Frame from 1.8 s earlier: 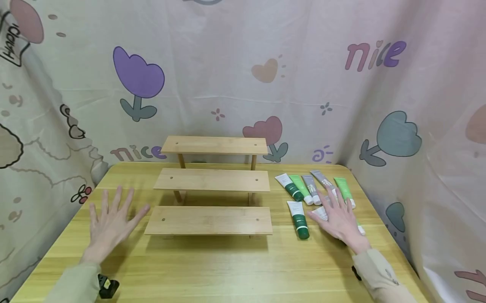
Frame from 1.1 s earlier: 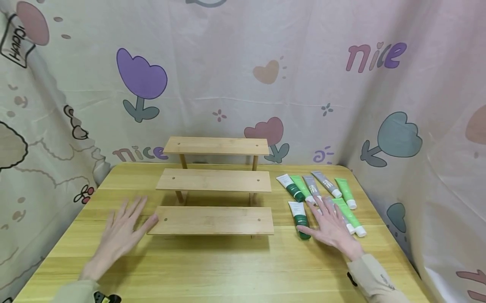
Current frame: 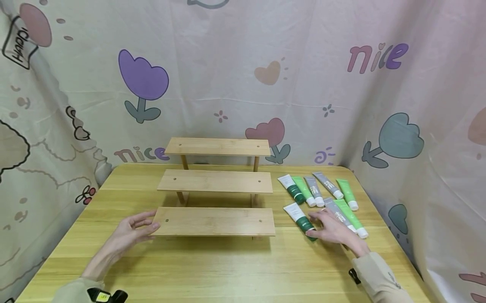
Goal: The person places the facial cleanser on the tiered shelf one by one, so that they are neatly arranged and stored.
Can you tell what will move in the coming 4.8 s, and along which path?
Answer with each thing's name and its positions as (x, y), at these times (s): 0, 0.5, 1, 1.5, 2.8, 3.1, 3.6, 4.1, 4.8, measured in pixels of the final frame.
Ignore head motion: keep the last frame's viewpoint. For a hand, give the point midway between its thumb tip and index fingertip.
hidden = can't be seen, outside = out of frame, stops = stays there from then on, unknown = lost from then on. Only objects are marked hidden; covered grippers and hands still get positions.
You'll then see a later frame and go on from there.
white and dark green tube: (300, 220) (297, 220) (296, 219) (296, 213) (294, 182) (289, 174) (274, 159) (258, 150) (229, 139)
right hand: (303, 228) (303, 228) (302, 226) (303, 218) (297, 191) (290, 183) (274, 169) (256, 159) (226, 147)

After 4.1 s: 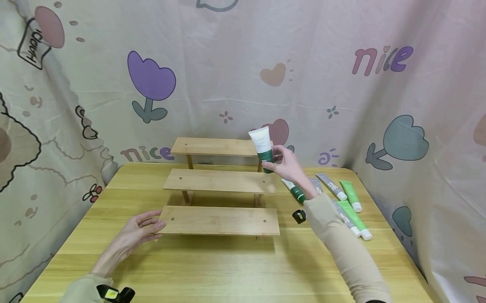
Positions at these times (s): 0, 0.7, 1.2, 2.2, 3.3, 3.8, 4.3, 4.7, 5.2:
white and dark green tube: (264, 150) (235, 139) (221, 133) (202, 129) stops
right hand: (261, 159) (231, 147) (215, 140) (196, 135) (206, 135) (246, 150) (289, 176) (297, 192) (295, 196)

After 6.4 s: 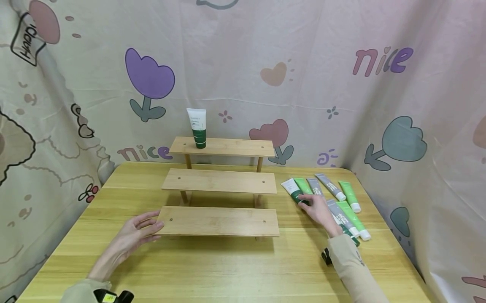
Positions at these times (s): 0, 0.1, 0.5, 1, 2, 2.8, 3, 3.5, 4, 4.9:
white and dark green tube: (294, 192) (294, 193) (296, 199) (296, 197) (294, 197) (295, 185) (294, 182) (294, 172) (287, 162) (266, 145)
right hand: (295, 202) (296, 202) (297, 204) (297, 201) (295, 201) (296, 191) (295, 188) (294, 177) (287, 168) (262, 151)

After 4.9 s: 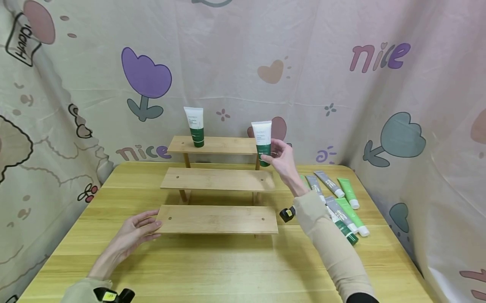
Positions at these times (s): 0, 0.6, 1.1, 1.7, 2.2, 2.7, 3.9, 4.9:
white and dark green tube: (264, 143) (246, 134) (235, 130) (227, 129) stops
right hand: (260, 149) (241, 139) (230, 135) (223, 134) (221, 133) (221, 133) (237, 136) (291, 182)

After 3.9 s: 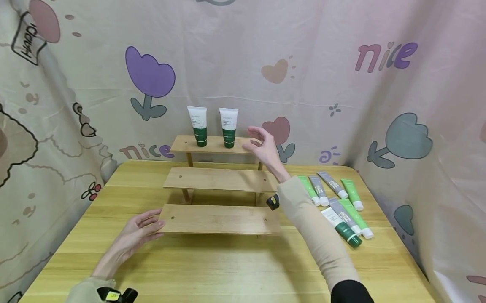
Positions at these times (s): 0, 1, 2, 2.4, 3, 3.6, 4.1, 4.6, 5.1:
light green tube: (309, 189) (309, 189) (309, 189) (309, 189) (307, 189) (306, 189) (304, 193) (302, 194) (300, 194)
right hand: (241, 136) (294, 183) (304, 197) (303, 199) (305, 199) (305, 198) (305, 199) stops

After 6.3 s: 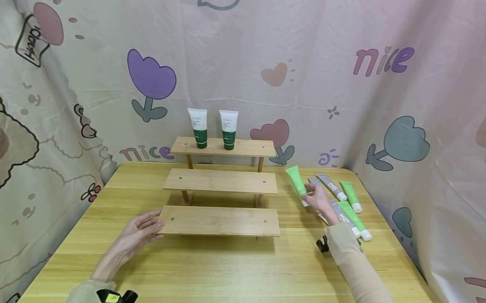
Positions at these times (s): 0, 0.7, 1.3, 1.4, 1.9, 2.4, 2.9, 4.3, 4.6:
light green tube: (298, 184) (295, 171) (289, 159) (288, 158) (282, 148) (275, 141) (267, 136) (259, 130) (259, 130)
right hand: (300, 192) (295, 180) (285, 169) (284, 167) (277, 156) (270, 149) (262, 143) (254, 136) (254, 136)

